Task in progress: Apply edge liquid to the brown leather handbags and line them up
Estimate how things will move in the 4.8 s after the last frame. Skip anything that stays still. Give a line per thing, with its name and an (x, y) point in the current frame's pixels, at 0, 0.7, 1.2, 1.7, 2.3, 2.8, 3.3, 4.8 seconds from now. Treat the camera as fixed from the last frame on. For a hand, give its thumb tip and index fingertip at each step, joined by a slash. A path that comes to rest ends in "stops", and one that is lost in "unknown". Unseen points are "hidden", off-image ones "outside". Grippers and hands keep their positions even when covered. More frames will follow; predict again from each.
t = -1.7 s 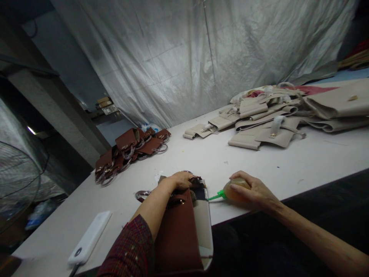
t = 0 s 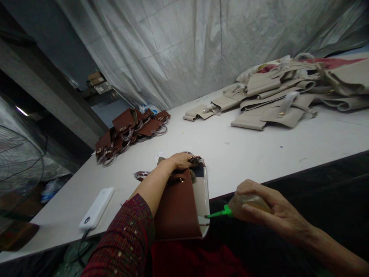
squeeze bottle with green nozzle: (246, 207) (239, 193) (230, 189) (238, 190) (235, 174) (222, 175) (223, 173) (228, 192)
brown leather handbag: (178, 202) (165, 198) (163, 206) (172, 214) (166, 194) (167, 187) (168, 187) (169, 202)
left hand: (198, 166)/(195, 167) (181, 149)/(176, 152) (170, 160)/(162, 163) (149, 180)/(153, 184) (165, 170)/(165, 177) (176, 159)/(170, 165) (173, 157)/(172, 161) (167, 190)/(162, 195)
right hand: (242, 203)/(239, 198) (236, 193)/(233, 185) (228, 189)/(225, 183) (234, 186)/(231, 181) (234, 171)/(233, 165) (218, 170)/(219, 167) (219, 167)/(221, 166) (224, 186)/(223, 184)

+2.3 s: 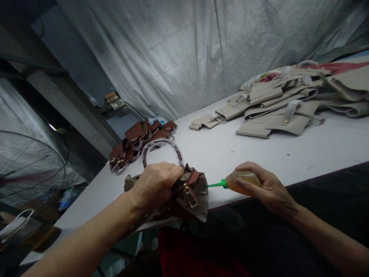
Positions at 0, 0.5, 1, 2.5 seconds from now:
squeeze bottle with green nozzle: (240, 182) (229, 183) (229, 180) (234, 200)
left hand: (174, 177)/(174, 183) (183, 167)/(178, 173) (181, 166)/(180, 169) (176, 195)/(172, 199)
right hand: (238, 179)/(238, 173) (224, 177)/(225, 175) (225, 175)/(227, 174) (230, 193)/(230, 192)

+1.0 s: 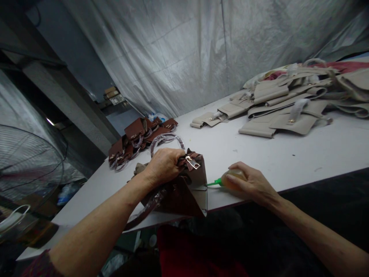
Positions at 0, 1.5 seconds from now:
squeeze bottle with green nozzle: (232, 181) (237, 201)
brown leather handbag: (178, 192) (179, 207)
left hand: (183, 164)/(181, 168) (177, 195)/(173, 199)
right hand: (228, 175)/(230, 174) (233, 195)/(233, 193)

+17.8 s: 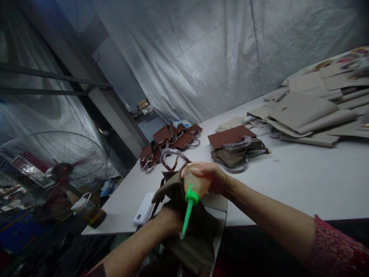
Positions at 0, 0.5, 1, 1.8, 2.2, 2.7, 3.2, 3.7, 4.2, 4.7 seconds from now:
squeeze bottle with green nozzle: (196, 183) (198, 180) (224, 195) (200, 193) (222, 199) (229, 203) (224, 190) (226, 206) (276, 194) (276, 196)
brown leather handbag: (193, 231) (191, 221) (178, 206) (181, 211) (180, 209) (180, 208) (181, 210) (181, 210) (191, 225) hidden
left hand: (197, 231)/(195, 213) (178, 211)/(177, 206) unknown
right hand: (194, 173)/(182, 179) (196, 169)/(185, 173) (221, 176)/(204, 181) (201, 170)/(176, 168) (219, 178)/(196, 183) (224, 182)/(198, 183) (219, 169)/(197, 172) (223, 180)/(195, 177) (268, 176)/(251, 174) (269, 186)/(268, 186)

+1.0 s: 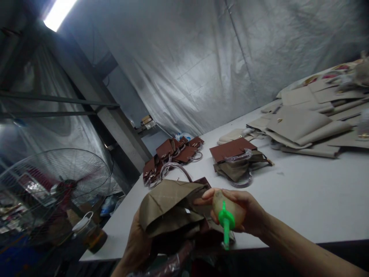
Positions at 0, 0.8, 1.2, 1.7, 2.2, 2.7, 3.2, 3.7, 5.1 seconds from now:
squeeze bottle with green nozzle: (227, 212) (202, 210) (225, 216) (232, 220) (227, 206) (229, 224) (280, 210) (282, 212) (269, 209)
brown leather handbag: (182, 225) (185, 230) (183, 227) (183, 226) (185, 229) (185, 229) (196, 247) hidden (212, 258)
right hand: (222, 192)/(206, 196) (201, 186)/(178, 184) (220, 193)/(199, 199) (226, 198)/(201, 199) (220, 185)/(199, 187) (224, 196)/(197, 192) (270, 190)/(253, 189) (273, 201)/(274, 201) (261, 202)/(260, 200)

